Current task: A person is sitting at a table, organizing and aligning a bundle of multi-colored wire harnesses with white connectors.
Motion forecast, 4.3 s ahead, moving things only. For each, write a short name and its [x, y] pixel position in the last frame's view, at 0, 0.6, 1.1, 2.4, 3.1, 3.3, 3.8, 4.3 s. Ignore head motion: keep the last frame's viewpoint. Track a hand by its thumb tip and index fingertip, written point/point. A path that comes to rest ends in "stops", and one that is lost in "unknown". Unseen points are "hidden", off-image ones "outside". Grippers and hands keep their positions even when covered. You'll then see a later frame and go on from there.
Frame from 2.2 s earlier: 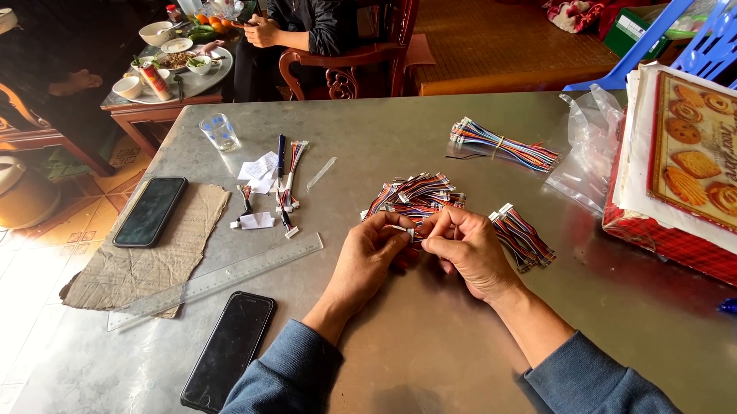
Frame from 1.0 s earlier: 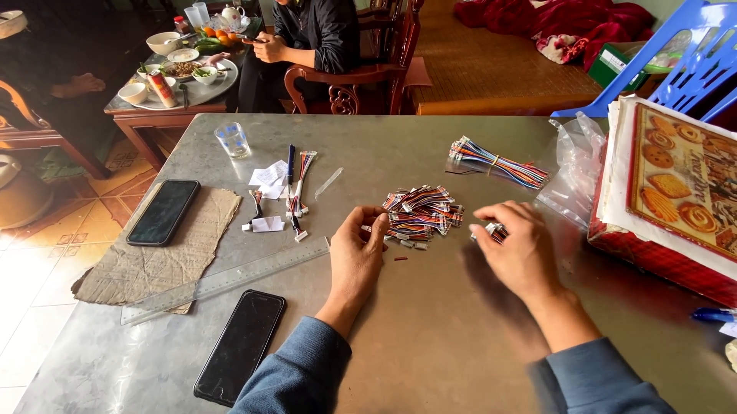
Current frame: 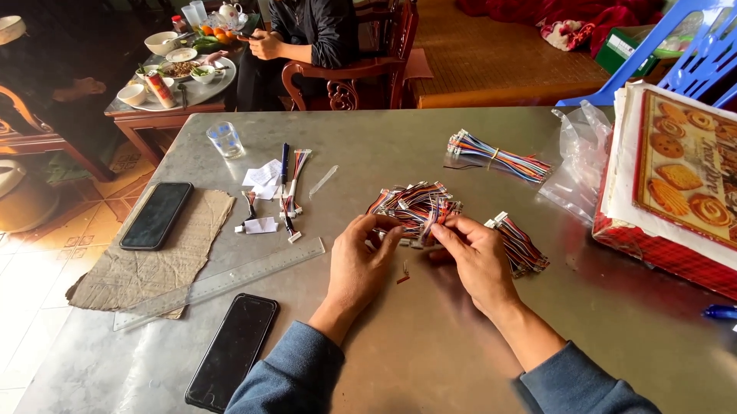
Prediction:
multi-colored wire harness with white connectors: [428, 225] [420, 225] [447, 222] [427, 226] stops
left hand: [397, 230]/[397, 225] [408, 237]/[407, 238] [402, 249]/[406, 237] [405, 232]/[406, 217] [406, 230]/[414, 226] [404, 230]/[412, 219] [414, 235]/[415, 232] [412, 243]/[418, 223]
right hand: [433, 224]/[427, 231] [421, 225]/[424, 219] [435, 225]/[436, 227] [419, 236]/[423, 235] [414, 242]/[419, 240] [413, 245]/[416, 242] [416, 241]/[419, 237] [422, 242]/[428, 238]

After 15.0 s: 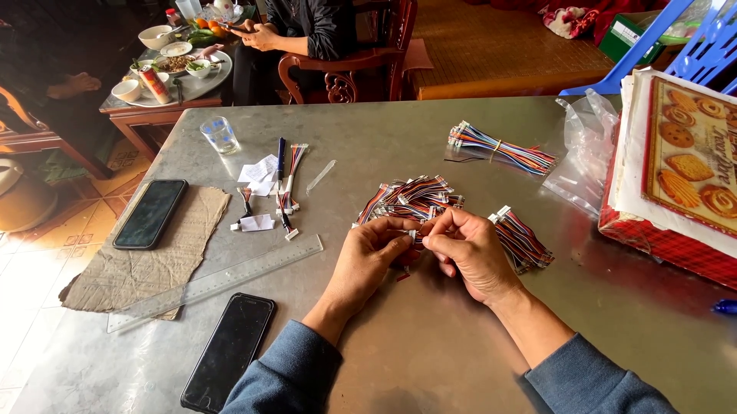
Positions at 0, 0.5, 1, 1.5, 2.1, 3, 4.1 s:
multi-colored wire harness with white connectors: [423, 231] [421, 232] [491, 222] hidden hidden hidden hidden
multi-colored wire harness with white connectors: hidden hidden hidden [422, 208] [431, 222] [416, 223] [429, 218]
left hand: [412, 239]/[419, 225] [411, 239]/[418, 224] [369, 227]/[389, 220] [415, 266]/[417, 244] [411, 250]/[413, 237] [405, 235]/[406, 238] [405, 230]/[407, 223]
right hand: [425, 245]/[430, 242] [423, 242]/[430, 240] [484, 219]/[489, 214] [438, 215]/[435, 200] [449, 220]/[446, 203] [415, 225]/[417, 230] [426, 228]/[427, 223]

